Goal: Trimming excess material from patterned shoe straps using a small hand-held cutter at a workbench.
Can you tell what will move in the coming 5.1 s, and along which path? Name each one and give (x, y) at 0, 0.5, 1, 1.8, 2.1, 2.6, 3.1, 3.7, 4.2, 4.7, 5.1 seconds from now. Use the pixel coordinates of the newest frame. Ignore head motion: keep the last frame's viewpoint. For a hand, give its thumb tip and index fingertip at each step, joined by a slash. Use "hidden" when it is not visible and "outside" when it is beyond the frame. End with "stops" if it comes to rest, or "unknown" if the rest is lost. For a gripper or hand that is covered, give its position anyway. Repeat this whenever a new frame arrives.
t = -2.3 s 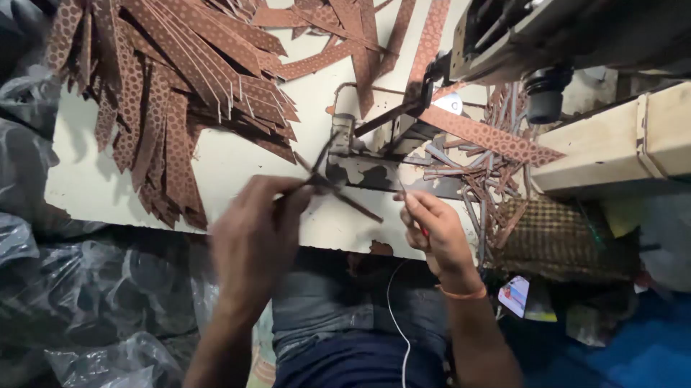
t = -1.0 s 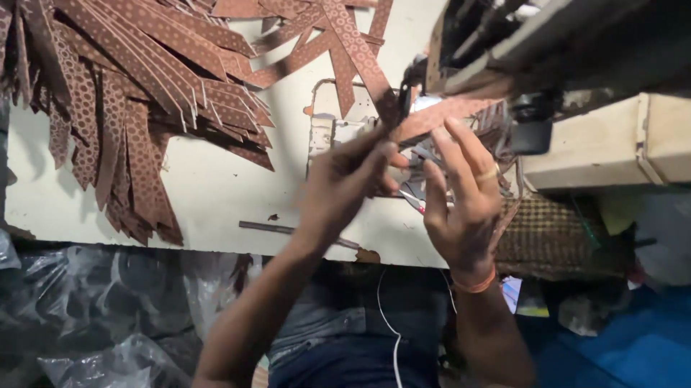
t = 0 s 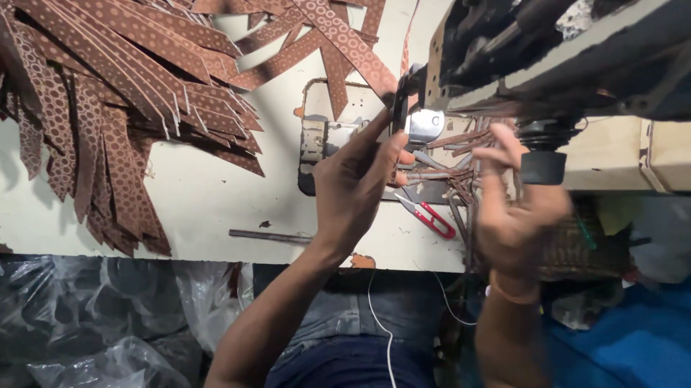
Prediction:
red thread snips: (428, 216) (428, 216) (428, 216) (428, 216) (428, 216) (428, 216) (428, 216) (423, 228) (389, 279) (384, 272) (471, 267)
brown patterned V-shaped shoe strap: (380, 84) (399, 74) (345, 100) stops
thin brown-and-gray strip: (283, 237) (283, 237) (283, 237) (373, 279) (399, 293) (394, 301) (365, 338) (359, 259) (369, 276) (365, 274) (380, 281)
left hand: (399, 141)/(393, 107) (391, 96)/(399, 103) (337, 128)/(341, 135) (354, 275)/(361, 271) (364, 308)/(371, 304) (363, 313)/(370, 303) (368, 334)/(373, 314) (342, 257)/(352, 247) (351, 275)/(360, 263) (353, 280)/(361, 267) (355, 283)/(364, 270)

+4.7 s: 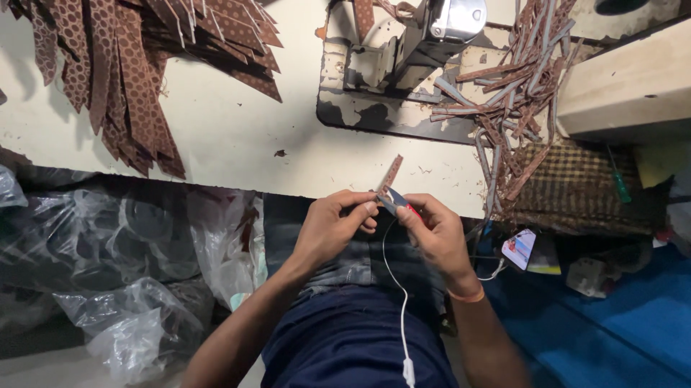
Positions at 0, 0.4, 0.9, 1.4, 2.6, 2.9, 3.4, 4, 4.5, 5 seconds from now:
red thread snips: (402, 206) (497, 198) (537, 198) (448, 161) (448, 150) stops
thin brown-and-gray strip: (385, 181) (400, 189) (394, 192) (355, 171) (422, 164) (420, 180) (417, 207) (412, 195) (436, 197) (418, 217)
brown patterned V-shaped shoe strap: hidden hidden hidden hidden hidden (373, 167) (406, 197) (402, 189) (419, 194) (406, 219)
left hand: (369, 207)/(378, 197) (371, 211)/(381, 200) (367, 212)/(377, 200) (339, 196)/(349, 184) unknown
right hand: (402, 212)/(398, 203) (488, 200)/(466, 189) (542, 189)/(538, 188) (441, 172)/(459, 148) (425, 178)/(416, 173) (440, 182)/(435, 165) (422, 212)/(406, 202) (423, 200)/(411, 193) (446, 209)/(431, 205) (426, 224)/(411, 221)

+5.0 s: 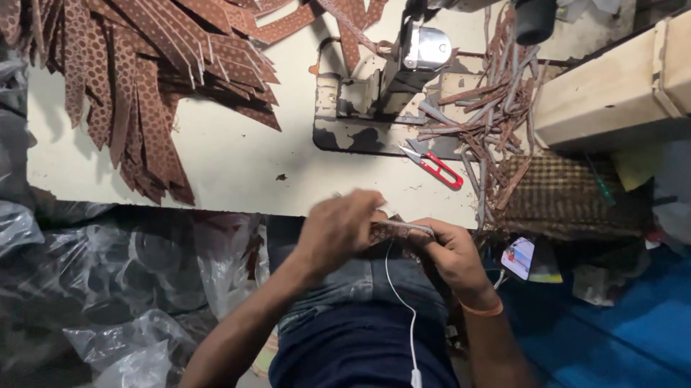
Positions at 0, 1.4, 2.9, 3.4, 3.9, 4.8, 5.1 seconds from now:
thin brown-and-gray strip: (405, 226) (437, 197) (422, 208) (418, 200) (384, 203) (385, 233) (400, 221)
brown patterned V-shaped shoe strap: (394, 228) (307, 211) (369, 232) (385, 238) (398, 226) (388, 210) (395, 242)
left hand: (371, 213)/(377, 201) (285, 211)/(294, 203) (351, 232)/(360, 224) (370, 235)/(384, 234) (380, 225)/(382, 207) (372, 207)/(379, 197) (387, 241)/(397, 226)
right hand: (414, 233)/(401, 231) (438, 213)/(432, 192) (429, 212)/(417, 204) (440, 211)/(427, 196) (397, 232)/(395, 217) (399, 261)/(387, 248) (401, 235)/(400, 230)

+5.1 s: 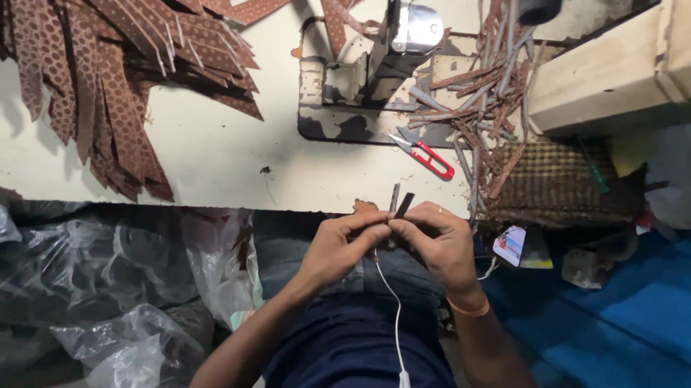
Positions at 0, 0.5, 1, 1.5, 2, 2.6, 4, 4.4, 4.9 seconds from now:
red thread snips: (425, 155) (425, 155) (425, 155) (425, 155) (425, 155) (425, 155) (425, 155) (425, 155) (411, 163)
thin brown-and-gray strip: (395, 210) (398, 213) (406, 212) (406, 208) (381, 179) (419, 27) (371, 39) (382, 30) outside
brown patterned V-shaped shoe strap: (391, 232) (403, 235) (404, 234) (405, 237) (372, 214) (411, 107) outside outside (384, 37)
left hand: (382, 231)/(393, 215) (386, 243)/(388, 221) (393, 247)/(390, 232) (393, 244)/(391, 229) (380, 222)/(374, 208) (405, 116)/(375, 85) (384, 19)/outside (374, 30)/outside (388, 69)/(371, 14)
right hand: (397, 224)/(396, 219) (402, 216)/(401, 209) (411, 205)/(427, 193) (410, 200)/(425, 189) (398, 215)/(391, 220) (411, 152)/(437, 114) (407, 23)/outside (426, 22)/outside (400, 158)/(408, 141)

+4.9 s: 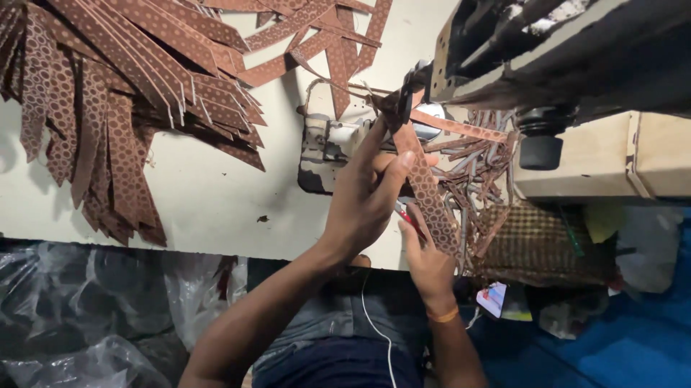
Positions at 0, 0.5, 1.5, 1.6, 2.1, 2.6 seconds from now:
red thread snips: (408, 218) (426, 227) (388, 187) (384, 178) (383, 200) (394, 205)
brown patterned V-shaped shoe strap: (313, 67) (315, 65) (339, 144) (340, 144) (321, 191) hidden
brown patterned V-shaped shoe strap: (405, 135) (422, 149) stops
left hand: (405, 159)/(390, 106) (358, 116)/(333, 88) (341, 161)/(333, 159) (341, 161)/(333, 157) (313, 223)/(304, 218) (311, 52)/(292, 38)
right hand: (403, 221)/(411, 205) (435, 227)/(430, 221) (393, 180)/(373, 198) (394, 173)/(370, 190) (392, 193)/(375, 214) (384, 210)/(384, 211)

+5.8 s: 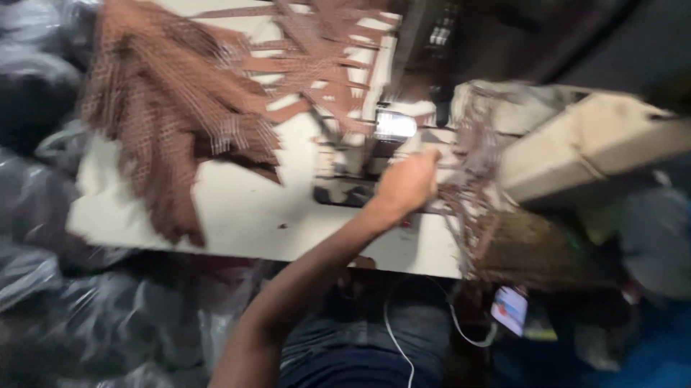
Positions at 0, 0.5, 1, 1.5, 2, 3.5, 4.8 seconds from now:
red thread snips: (407, 220) (407, 220) (407, 220) (384, 210) (378, 237) (353, 244) (390, 234)
thin brown-and-gray strip: hidden (324, 244) (326, 241) (327, 239) (346, 254) (337, 245) (349, 234)
left hand: (426, 172)/(427, 161) (314, 247)/(335, 222) (239, 237)/(240, 222) (326, 239)/(326, 241) (356, 230)/(349, 229) (324, 256)/(315, 259) (124, 81)/(112, 82)

